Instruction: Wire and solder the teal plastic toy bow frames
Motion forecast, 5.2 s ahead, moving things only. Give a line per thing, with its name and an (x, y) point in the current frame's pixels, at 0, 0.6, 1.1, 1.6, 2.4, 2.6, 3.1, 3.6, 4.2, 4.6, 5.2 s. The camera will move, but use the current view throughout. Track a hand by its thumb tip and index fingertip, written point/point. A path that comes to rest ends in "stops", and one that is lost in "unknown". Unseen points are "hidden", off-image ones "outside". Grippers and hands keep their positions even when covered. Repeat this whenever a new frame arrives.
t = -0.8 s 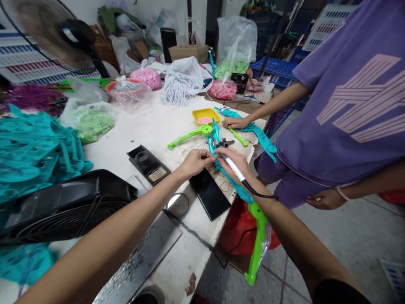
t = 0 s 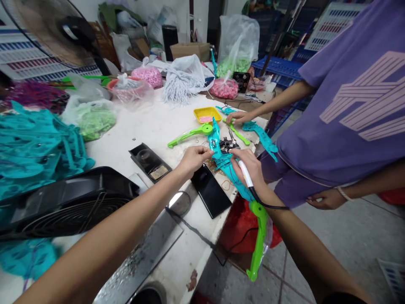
white-handled soldering iron: (243, 169) outside outside (227, 178) (234, 187) (221, 254) (273, 238) (244, 165) (241, 164) (243, 165) (252, 168)
round dark flux tin: (150, 294) (150, 294) (169, 284) (221, 166) (223, 172) (199, 228) (175, 252) stops
left hand: (215, 152)/(212, 156) (201, 149)/(199, 152) (204, 155)/(202, 157) (211, 163)/(206, 165) (210, 159)/(207, 162) (206, 155)/(204, 157) (206, 149)/(206, 153) stops
right hand: (233, 159)/(227, 153) outside/(178, 284) outside/(175, 288) (220, 178)/(220, 157) (220, 186)/(226, 164) (199, 243)/(204, 215) (244, 210)/(234, 189) (228, 153)/(226, 152) (225, 153)/(222, 151) (227, 153)/(225, 151) (235, 155)/(233, 151)

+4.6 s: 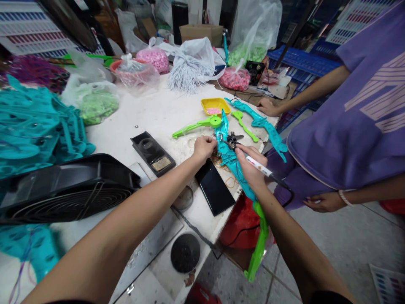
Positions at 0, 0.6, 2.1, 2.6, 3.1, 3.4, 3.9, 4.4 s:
white-handled soldering iron: (254, 163) (265, 167) hidden hidden hidden hidden hidden outside
right hand: (238, 149)/(235, 146) (248, 152)/(245, 147) unknown

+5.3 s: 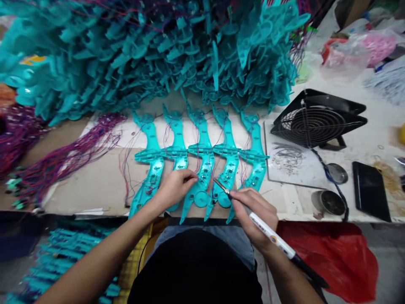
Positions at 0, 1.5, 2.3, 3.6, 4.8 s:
white-handled soldering iron: (263, 226) (242, 218) (286, 223) (278, 227) (299, 233)
left hand: (196, 177)/(198, 180) (196, 176)/(197, 180) (196, 177)/(197, 181) (218, 179)/(218, 183) (221, 181)/(222, 176)
right hand: (235, 200)/(229, 195) (219, 195)/(212, 191) (259, 197)/(256, 184) (251, 202)/(246, 195) (268, 203)/(264, 195)

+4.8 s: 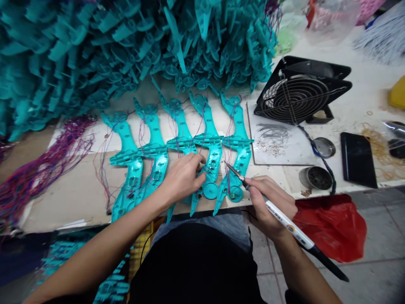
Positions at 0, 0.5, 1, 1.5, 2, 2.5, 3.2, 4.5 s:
white-handled soldering iron: (280, 216) (257, 193) (245, 184) (266, 196) (265, 195) (288, 199) (309, 211) (306, 229)
left hand: (204, 171)/(206, 166) (205, 171)/(204, 176) (211, 163)/(211, 168) (209, 160)/(210, 164) (209, 159)/(210, 164) (210, 160)/(210, 165) (235, 159)/(226, 162) (235, 172)/(234, 177)
right hand: (250, 188)/(243, 181) (236, 181)/(235, 170) (227, 169)/(223, 157) (241, 175)/(234, 173) (240, 175)/(233, 174) (264, 180)/(259, 165) (283, 186)/(279, 172) (276, 201)/(271, 197)

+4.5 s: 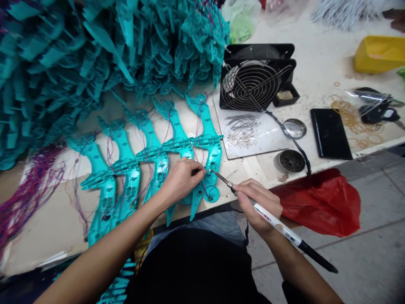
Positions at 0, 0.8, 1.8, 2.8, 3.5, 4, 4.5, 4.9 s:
white-handled soldering iron: (266, 215) (264, 215) (277, 214) (283, 215) (270, 204) (268, 201) (269, 203) (273, 204)
left hand: (204, 169)/(206, 174) (204, 170)/(205, 176) (203, 169)/(204, 174) (207, 163)/(208, 166) stops
right hand: (239, 192)/(231, 189) (234, 190)/(226, 189) (247, 188)/(239, 183) (251, 186)/(243, 182) (240, 182)/(234, 177) (240, 181)/(234, 176) (241, 182)/(234, 177) (244, 180)/(237, 177)

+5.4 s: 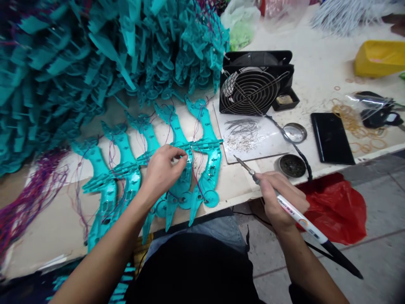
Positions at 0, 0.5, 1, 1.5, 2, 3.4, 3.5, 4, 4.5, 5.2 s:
white-handled soldering iron: (291, 209) (298, 187) (293, 176) (281, 216) (263, 221) (217, 179) (224, 180) (239, 202) (204, 182) (186, 206)
teal plastic bow frame: (210, 144) (210, 144) (210, 144) (210, 144) (210, 144) (206, 144) (206, 143) (204, 152) (174, 148) (148, 157)
teal plastic bow frame: (181, 145) (181, 145) (181, 145) (181, 145) (181, 145) (181, 145) (181, 145) (181, 145) (181, 149) (161, 157)
left hand: (187, 156)/(188, 156) (195, 162)/(195, 165) (194, 162)/(197, 160) (200, 169)/(201, 173) (202, 175)/(203, 178) (190, 189)/(187, 175) (188, 188)/(184, 172) (172, 182)/(166, 165) (180, 178)/(174, 161) (166, 210)/(160, 181)
right hand: (261, 181)/(254, 176) (275, 160)/(267, 158) (271, 153)/(265, 155) (248, 185)/(240, 182) (233, 196)/(226, 194) (211, 170)/(210, 158) (213, 170)/(216, 159) (218, 185)/(228, 170) (189, 177)/(198, 160) (158, 195)/(180, 174)

